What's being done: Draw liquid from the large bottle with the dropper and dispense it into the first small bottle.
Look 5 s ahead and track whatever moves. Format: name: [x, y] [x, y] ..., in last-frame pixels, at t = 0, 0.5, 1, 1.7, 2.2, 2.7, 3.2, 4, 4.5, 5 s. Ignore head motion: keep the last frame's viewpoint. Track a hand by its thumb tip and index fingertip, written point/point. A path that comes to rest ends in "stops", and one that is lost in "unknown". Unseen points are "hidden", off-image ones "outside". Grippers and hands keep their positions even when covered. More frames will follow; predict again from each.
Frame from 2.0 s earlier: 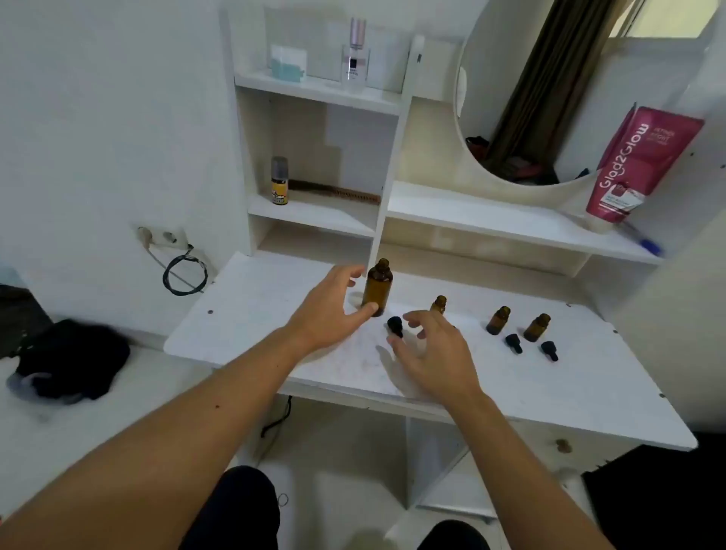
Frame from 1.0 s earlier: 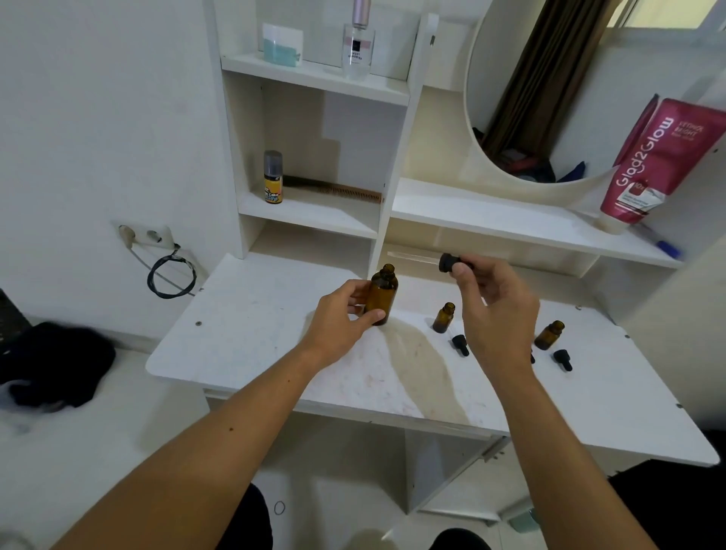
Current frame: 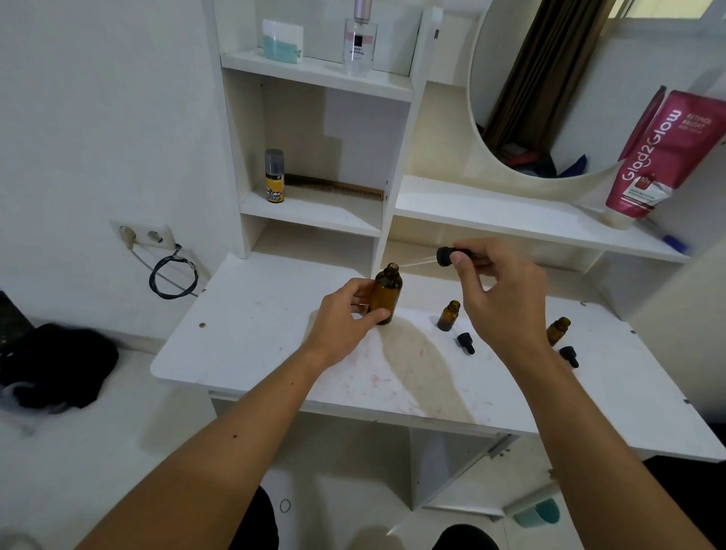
large black-capped glass dropper: [445, 257] [405, 243] [393, 262] [415, 234] [471, 232] [498, 266] [474, 284] [484, 250] [430, 222] [398, 256]
left hand: [388, 312]/[375, 285] [387, 310]/[375, 285] [387, 310]/[376, 285] [389, 312]/[372, 285] [422, 327]/[403, 308] [457, 323]/[443, 297] [453, 321]/[447, 305] [443, 329]/[428, 304] [390, 308]/[368, 288] [394, 307]/[375, 285]
right hand: [459, 255]/[459, 243] [410, 233]/[410, 227] [398, 249]/[399, 251] [421, 225]/[420, 219] [486, 221]/[482, 217] [510, 256]/[508, 251] [481, 274]/[480, 278] [491, 240]/[492, 235] [439, 211]/[442, 206] [401, 244]/[403, 243]

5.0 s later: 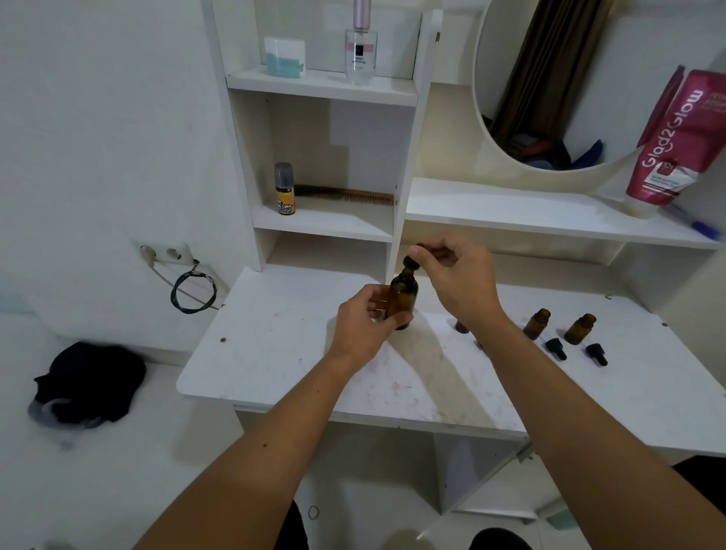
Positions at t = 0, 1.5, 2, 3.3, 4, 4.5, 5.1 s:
large black-capped glass dropper: [412, 262] [497, 251] [507, 272] [488, 284] [447, 229] [434, 227] [426, 242]
left hand: [411, 313]/[391, 291] [445, 339]/[430, 317] [473, 324]/[455, 299] [475, 323]/[463, 305] [401, 323]/[384, 309] [407, 315]/[391, 291] [408, 314]/[391, 293]
right hand: [414, 250]/[417, 248] [507, 239]/[507, 233] [515, 261]/[515, 255] [491, 276]/[494, 271] [454, 219]/[460, 209] [440, 216]/[444, 208] [433, 232]/[435, 223]

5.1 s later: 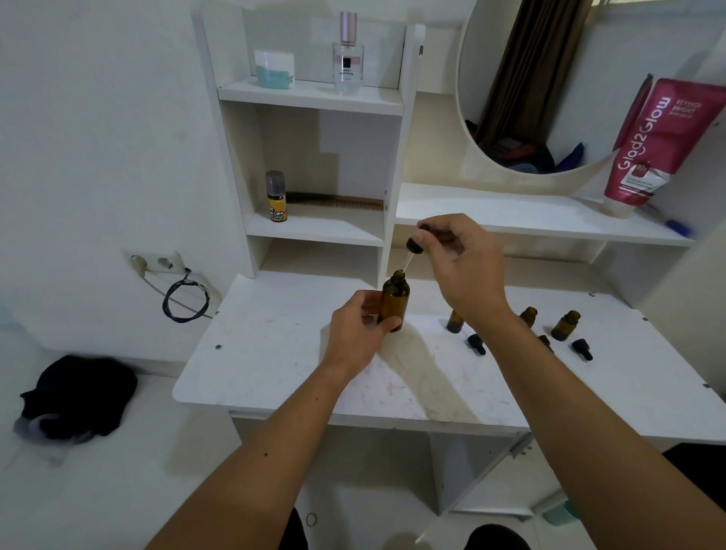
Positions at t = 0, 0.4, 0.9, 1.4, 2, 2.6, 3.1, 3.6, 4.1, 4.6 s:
large black-capped glass dropper: [415, 245] [402, 268] [400, 267] [458, 221] [494, 266] [472, 288] [469, 290] [484, 265] [445, 224] [406, 252]
left hand: [400, 316]/[383, 295] [400, 317]/[382, 296] [401, 317]/[383, 297] [411, 326]/[388, 312] [463, 324]/[447, 298] [465, 321]/[456, 306] [465, 322]/[458, 306] [440, 338]/[431, 318] [398, 321]/[375, 302] [400, 313]/[380, 294]
right hand: [422, 236]/[424, 227] [404, 258]/[405, 258] [402, 254]/[403, 247] [469, 211]/[469, 202] [505, 256]/[505, 247] [478, 277]/[477, 277] [472, 281]/[471, 279] [492, 254]/[492, 246] [454, 213]/[454, 205] [410, 243]/[410, 236]

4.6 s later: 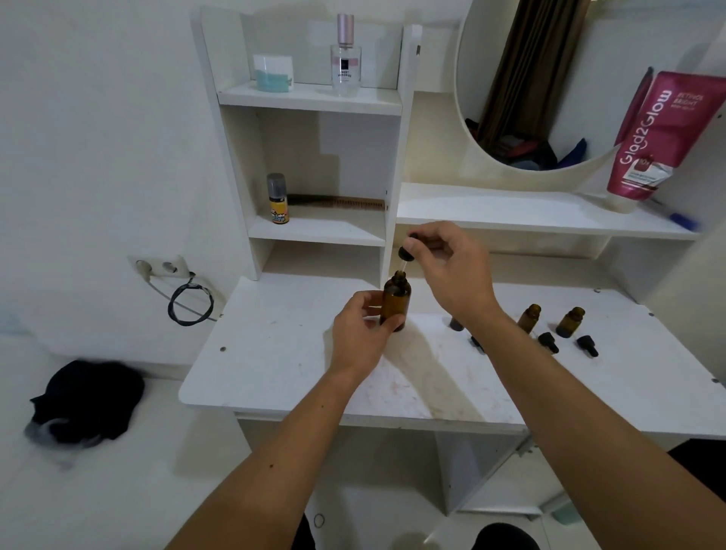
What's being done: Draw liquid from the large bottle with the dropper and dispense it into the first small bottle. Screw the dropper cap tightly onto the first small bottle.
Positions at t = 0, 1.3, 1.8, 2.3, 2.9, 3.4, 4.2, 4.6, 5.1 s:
large black-capped glass dropper: [407, 252] [400, 272] stops
small black dropper cap: [476, 344] [479, 339] [502, 328] [489, 294] [466, 302] stops
left hand: [402, 312]/[382, 294] [448, 334]/[436, 316] [470, 321]/[453, 298] [466, 317]/[457, 304] [463, 318]/[458, 305] stops
right hand: [411, 242]/[411, 235] [478, 346]/[489, 336] [514, 337]/[519, 328] [503, 298]/[502, 286] [467, 304]/[471, 291] [470, 300]/[468, 290] [459, 301]/[468, 291] [457, 308]/[471, 305] [456, 305]/[471, 303]

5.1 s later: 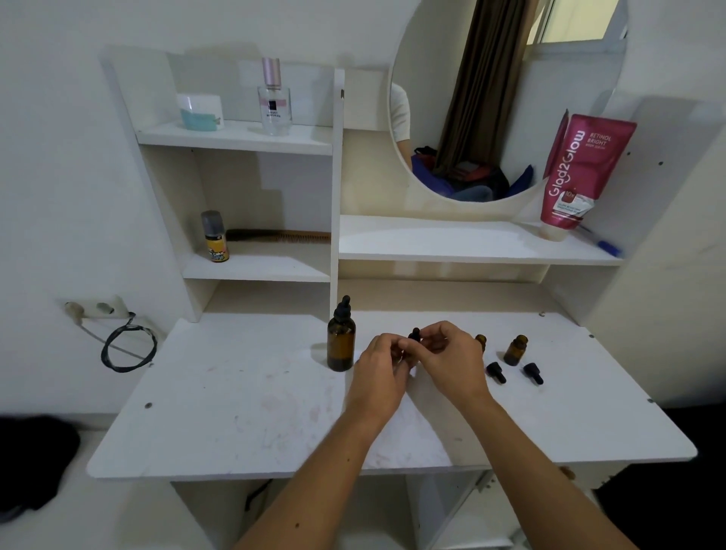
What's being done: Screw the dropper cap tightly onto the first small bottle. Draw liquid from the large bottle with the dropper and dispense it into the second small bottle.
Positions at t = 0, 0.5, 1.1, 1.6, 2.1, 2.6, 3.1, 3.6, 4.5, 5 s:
large black-capped glass dropper: [343, 310] [343, 310] [344, 311] [382, 256] [509, 305] [531, 302] [499, 320] [493, 321] [432, 284] [359, 276]
left hand: [409, 356]/[405, 340] [358, 371]/[343, 361] [351, 353]/[331, 334] [356, 354]/[328, 334] [441, 380]/[421, 362] [484, 363]/[462, 335] [482, 354]/[473, 341] [479, 354]/[473, 341] [405, 379]/[391, 359] [355, 355]/[326, 328]
right hand: [402, 340]/[419, 337] [361, 315]/[366, 300] [349, 304]/[347, 308] [392, 249]/[390, 243] [520, 296]/[518, 291] [542, 297]/[539, 292] [504, 310]/[504, 316] [498, 312]/[497, 320] [442, 274]/[441, 269] [367, 267]/[368, 260]

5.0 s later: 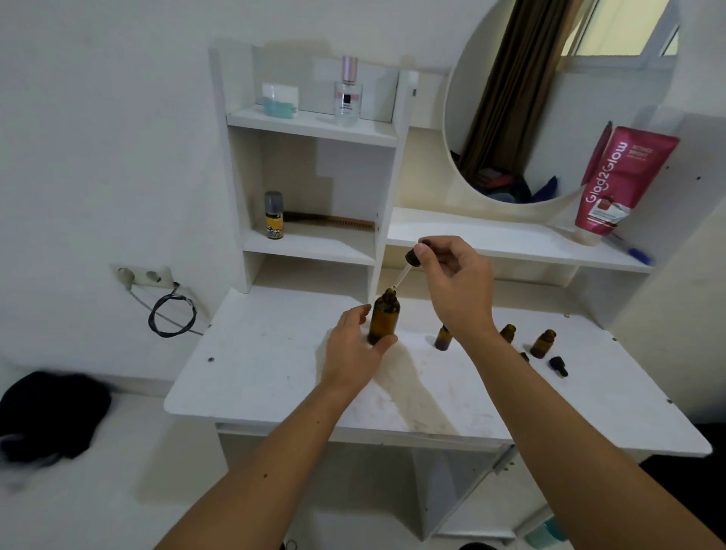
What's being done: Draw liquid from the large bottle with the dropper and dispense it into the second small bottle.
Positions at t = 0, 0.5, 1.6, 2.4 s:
large black-capped glass dropper: [414, 257] [395, 285] [480, 271] [558, 297]
left hand: [396, 333]/[369, 307] [392, 331]/[375, 313] [444, 357]/[419, 339] [516, 349]/[497, 322]
right hand: [422, 249]/[423, 243] [400, 275]/[400, 279] [492, 263]/[490, 258] [571, 291]/[567, 289]

